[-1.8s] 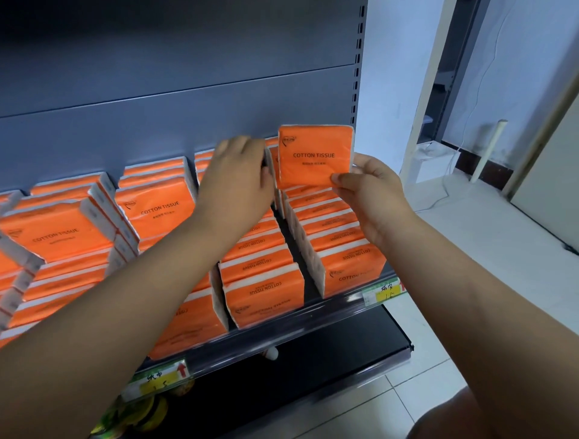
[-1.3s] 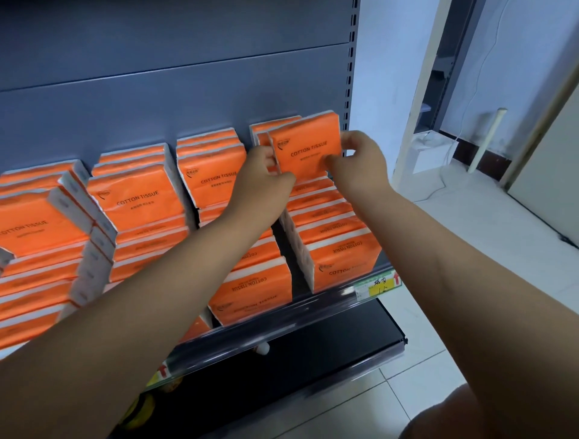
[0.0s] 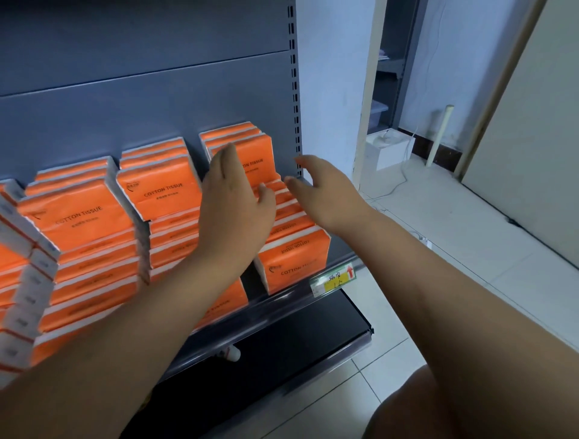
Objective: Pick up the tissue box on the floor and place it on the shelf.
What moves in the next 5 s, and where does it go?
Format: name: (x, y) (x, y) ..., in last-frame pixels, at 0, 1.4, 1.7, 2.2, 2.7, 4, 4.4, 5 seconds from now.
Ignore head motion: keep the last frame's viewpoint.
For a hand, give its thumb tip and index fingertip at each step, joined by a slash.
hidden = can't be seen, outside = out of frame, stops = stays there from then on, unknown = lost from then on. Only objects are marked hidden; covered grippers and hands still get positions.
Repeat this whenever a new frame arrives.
orange cotton tissue pack: hidden outside outside outside outside (497, 284) (365, 274) (173, 260)
orange cotton tissue pack: hidden outside outside outside outside outside (520, 248) (238, 214)
left hand: (261, 184)/(238, 152) outside outside outside outside/(473, 422) (459, 233)/(479, 262) unknown
right hand: (290, 172)/(296, 155) outside outside outside outside outside (531, 258)/(535, 243) (280, 236)/(269, 209)

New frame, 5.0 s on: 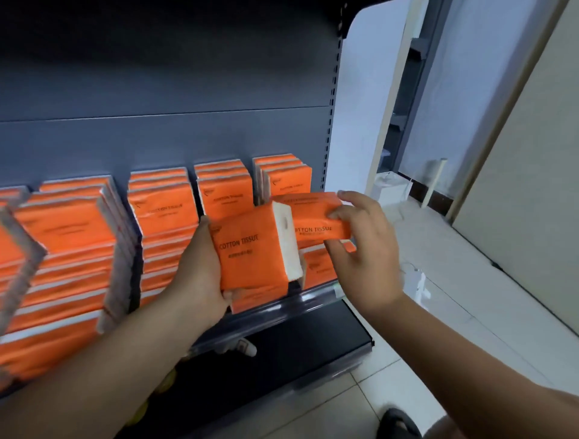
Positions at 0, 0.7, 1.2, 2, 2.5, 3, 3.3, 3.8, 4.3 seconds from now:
orange cotton tissue pack: (256, 246) (194, 209) (194, 222) (223, 209) (225, 211) (228, 205) stops
orange cotton tissue pack: (314, 217) (255, 207) (280, 193) (297, 191) stops
left hand: (209, 211)/(232, 231) (138, 184)/(171, 203) (176, 210)/(178, 208) (211, 205)/(199, 211) (215, 206)/(200, 214) (215, 204)/(214, 195) (219, 199)/(204, 178) (216, 214)/(209, 195) (215, 213)/(208, 195)
right hand: (334, 237)/(333, 217) (256, 213)/(279, 196) (289, 194)/(304, 178) (316, 192)/(309, 171) (316, 193)/(308, 173) (267, 201)/(261, 185) (262, 214)/(252, 186) (257, 215)/(254, 188) (250, 212)/(247, 195)

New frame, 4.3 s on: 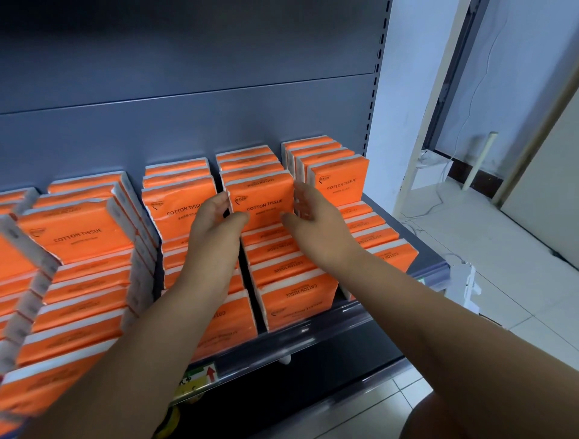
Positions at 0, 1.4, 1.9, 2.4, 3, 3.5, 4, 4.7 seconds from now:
orange cotton tissue pack: hidden hidden outside outside outside outside outside (357, 245)
orange cotton tissue pack: hidden hidden outside outside outside outside outside (483, 257)
left hand: (243, 214)/(234, 191) (329, 213)/(301, 182) outside outside outside outside outside (344, 248)/(342, 226)
right hand: (285, 211)/(281, 189) (347, 183)/(341, 176) outside outside outside outside outside (509, 270)/(518, 223)

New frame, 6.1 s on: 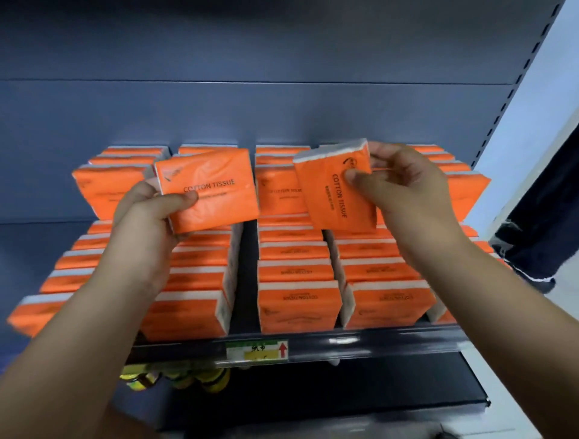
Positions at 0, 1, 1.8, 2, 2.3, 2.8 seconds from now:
orange cotton tissue pack: (208, 190) (166, 206) (176, 202) (180, 197) (182, 194) (189, 202)
orange cotton tissue pack: (337, 187) (282, 200) (280, 196) stops
left hand: (194, 197)/(190, 182) (153, 218)/(152, 190) (159, 216)/(139, 183) (162, 209)/(146, 178) (169, 211)/(159, 177) (159, 215)/(165, 196)
right hand: (351, 176)/(358, 152) (296, 210)/(273, 172) (217, 226)/(202, 198) (216, 220)/(216, 184) (211, 221)/(218, 181) (216, 223)/(219, 189)

